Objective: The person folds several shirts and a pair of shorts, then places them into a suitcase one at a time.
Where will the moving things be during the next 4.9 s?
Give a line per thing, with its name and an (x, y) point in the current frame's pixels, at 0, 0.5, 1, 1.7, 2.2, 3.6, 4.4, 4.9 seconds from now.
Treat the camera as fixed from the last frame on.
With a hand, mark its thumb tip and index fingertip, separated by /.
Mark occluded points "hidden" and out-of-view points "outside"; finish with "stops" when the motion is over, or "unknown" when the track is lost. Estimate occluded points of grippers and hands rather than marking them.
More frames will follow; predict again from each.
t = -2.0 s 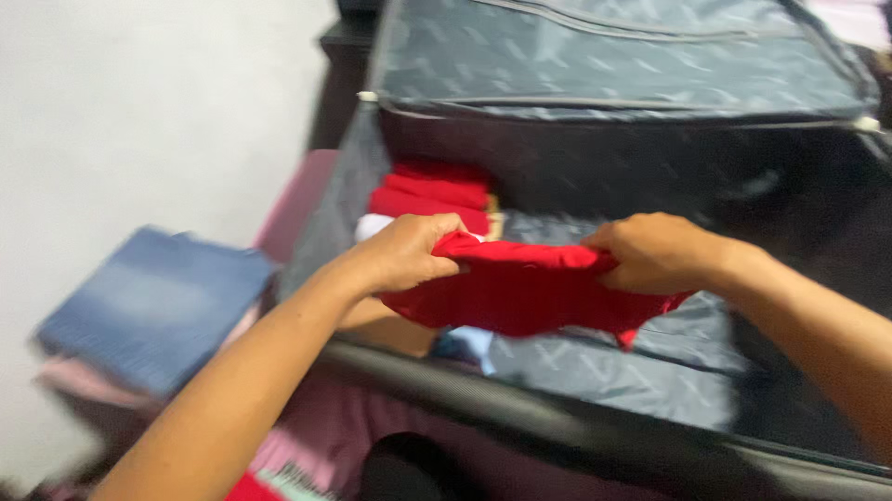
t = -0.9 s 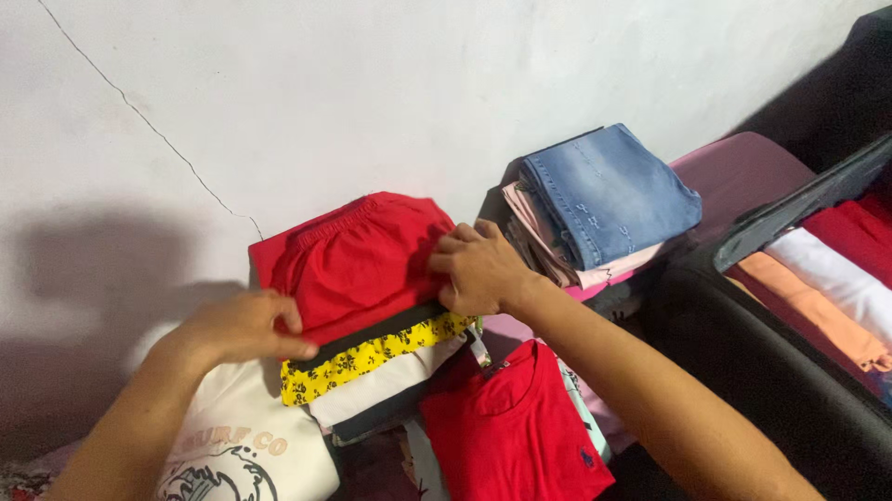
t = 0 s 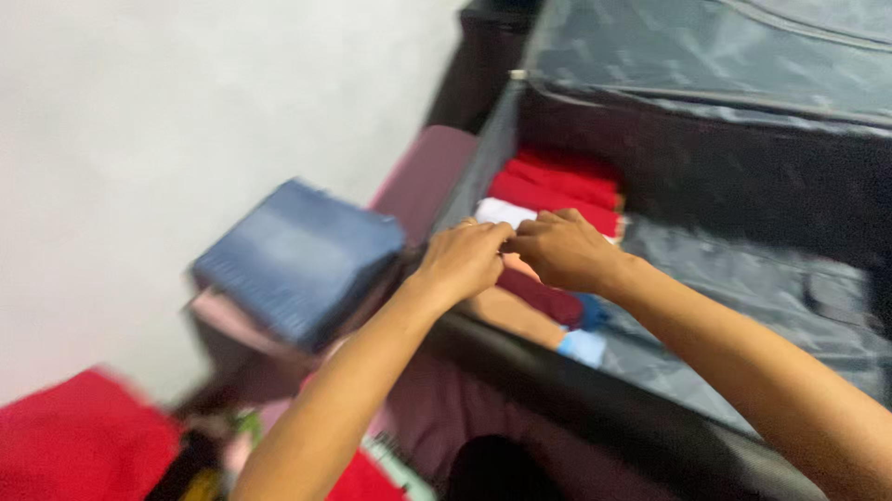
white printed T-shirt: (507, 214) (546, 245) (548, 238) (818, 313) outside outside (798, 350) (717, 346)
left hand: (500, 252)/(503, 242) (528, 261)/(546, 241) (522, 257)/(549, 221) (787, 236)/(819, 272) outside/(885, 300) outside (691, 334)/(707, 338) (666, 374)/(655, 357)
right hand: (523, 259)/(505, 249) (560, 284)/(578, 252) (559, 268)/(570, 240) (758, 312)/(848, 245) outside outside (785, 420)/(773, 439) (680, 382)/(696, 332)

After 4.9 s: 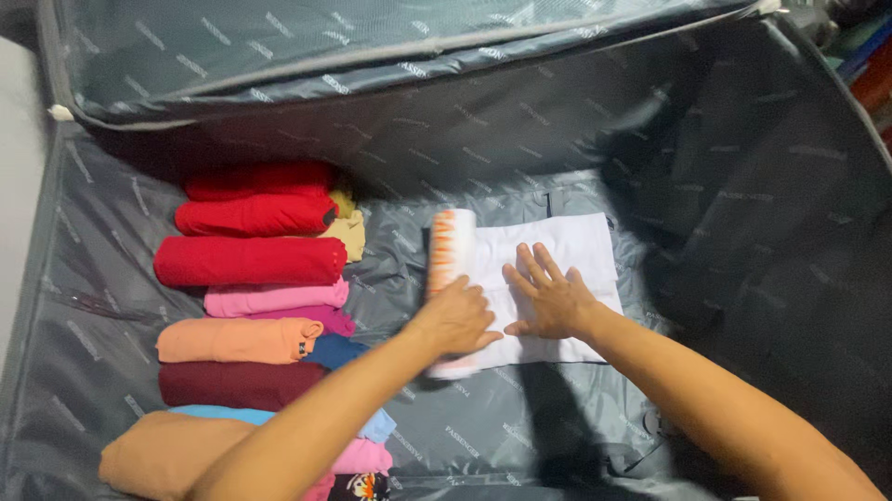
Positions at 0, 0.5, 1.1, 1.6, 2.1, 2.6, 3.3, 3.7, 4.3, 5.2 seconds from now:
white printed T-shirt: (519, 289) (490, 293) (520, 289) (529, 289) (513, 292) (506, 306) (490, 300) (493, 299) (517, 293) (527, 296)
left hand: (495, 333)/(481, 316) (393, 312)/(371, 257) (410, 282)/(373, 233) (466, 336)/(458, 309) (478, 307)/(464, 287) (507, 260)/(481, 270) (495, 313)/(440, 279) (483, 367)/(487, 346) (402, 299)/(409, 275) (460, 326)/(454, 303)
right hand: (512, 333)/(509, 265) (542, 280)/(586, 248) (622, 239)/(649, 230) (622, 224)/(639, 208) (579, 262)/(595, 247) (571, 242)/(576, 227) (545, 260)/(585, 255) (556, 260)/(586, 262) (617, 247)/(639, 242) (641, 263)/(659, 250)

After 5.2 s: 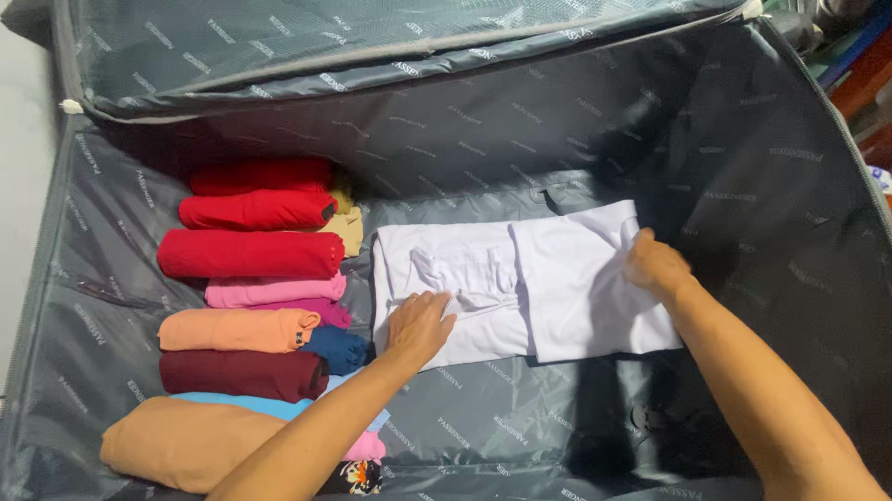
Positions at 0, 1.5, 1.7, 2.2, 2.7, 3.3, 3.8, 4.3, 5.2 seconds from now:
white printed T-shirt: (519, 289) (454, 291) (450, 237) (479, 313) (482, 296) outside outside outside outside
tan shorts: (192, 443) (192, 443) (192, 443) (192, 443) (192, 443) (192, 443) (192, 443) (192, 443) (218, 449)
left hand: (454, 318)/(448, 296) (457, 304)/(454, 292) (381, 232)/(441, 242) (419, 305)/(381, 299) (417, 294)/(413, 276) outside outside outside (238, 456)/(270, 380)
right hand: (629, 256)/(646, 244) (471, 274)/(465, 246) (466, 257)/(439, 224) (517, 337)/(525, 313) (517, 248)/(518, 245) outside outside outside (286, 449)/(316, 398)

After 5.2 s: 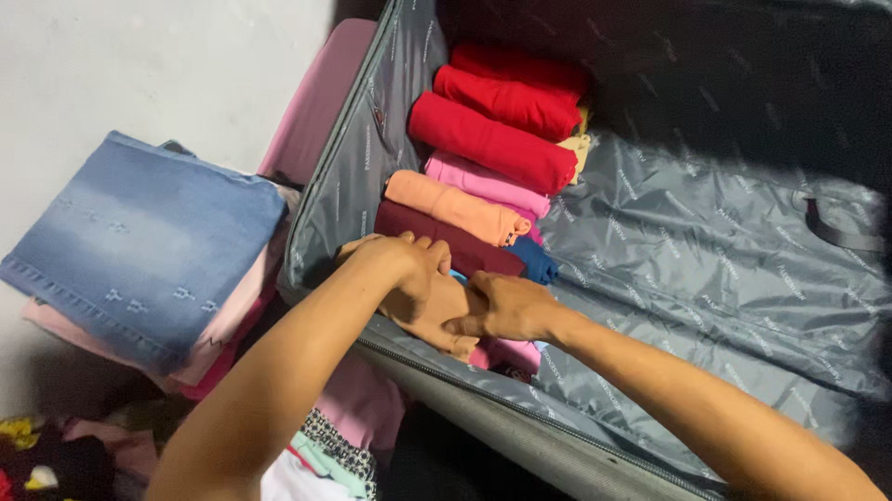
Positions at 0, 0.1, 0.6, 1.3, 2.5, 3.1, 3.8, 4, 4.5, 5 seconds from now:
tan shorts: (425, 299) (419, 310) (680, 200) (752, 255) outside outside (151, 287) outside outside outside
left hand: (402, 316)/(436, 266) (400, 325)/(427, 264) (675, 161)/(655, 132) (736, 165)/(819, 218) (847, 194)/(692, 146) (715, 276)/(772, 253) (84, 280)/(102, 208) outside outside outside
right hand: (452, 330)/(475, 300) (449, 320)/(468, 298) outside/(778, 134) (742, 254)/(816, 190) outside outside (362, 261)/(371, 200) outside outside (30, 455)/outside

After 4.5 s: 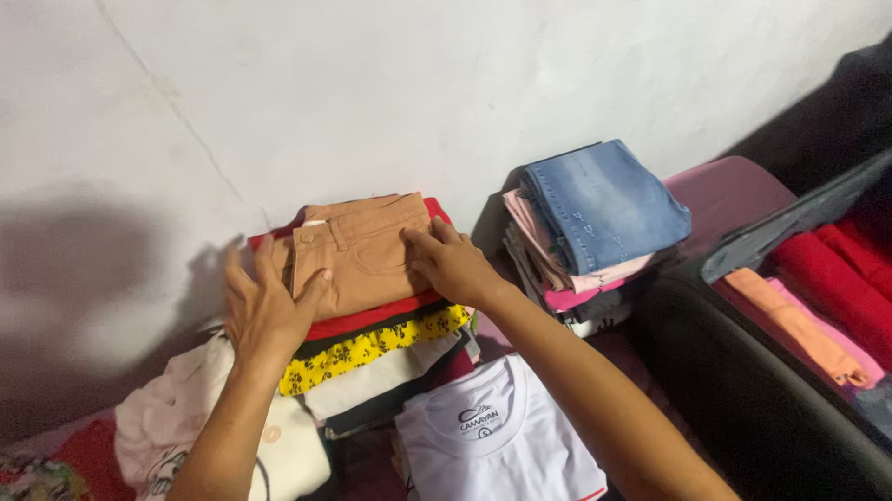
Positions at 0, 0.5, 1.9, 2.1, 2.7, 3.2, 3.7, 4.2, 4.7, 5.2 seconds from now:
peach shirt: (794, 324) (794, 324) (873, 340) outside outside outside outside outside outside outside
left hand: (326, 276)/(264, 231) (497, 256)/(501, 211) outside/(889, 302) outside outside outside outside outside (827, 459)/(822, 449) (788, 474)/(795, 469)
right hand: (417, 265)/(405, 231) (499, 263)/(490, 219) outside outside outside outside outside outside outside outside

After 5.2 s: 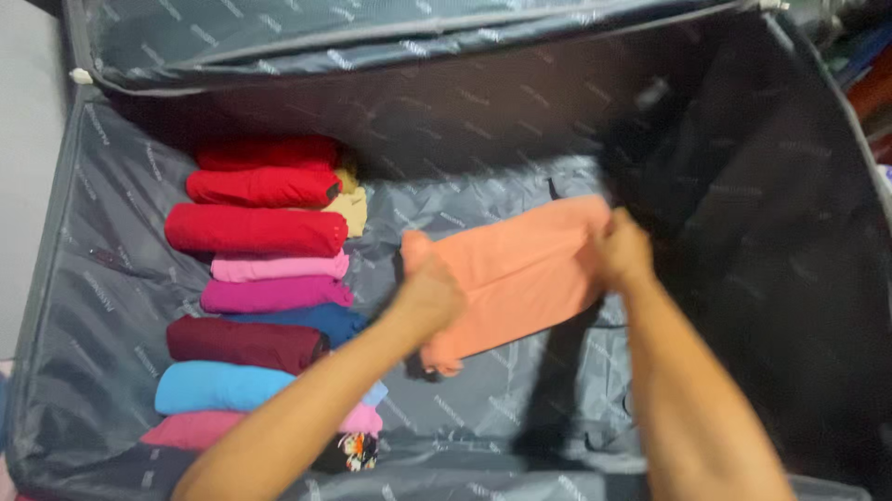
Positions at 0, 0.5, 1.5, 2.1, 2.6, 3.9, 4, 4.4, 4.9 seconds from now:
peach shirt: (509, 283) (531, 290) (466, 305) (476, 293) (491, 301) (489, 309) (491, 310) (379, 226) outside
left hand: (451, 307)/(453, 293) (406, 332)/(396, 316) (413, 322)/(416, 310) (468, 277)/(478, 261) (566, 197)/(548, 195) (415, 294)/(421, 283) (435, 299)/(436, 295) (346, 198)/(404, 217) outside
right hand: (590, 227)/(609, 230) (678, 215)/(685, 212) (530, 235)/(556, 226) (557, 231)/(568, 220) (551, 277)/(577, 250) (522, 285)/(548, 273) (515, 288)/(528, 289) (401, 282)/(375, 256) outside

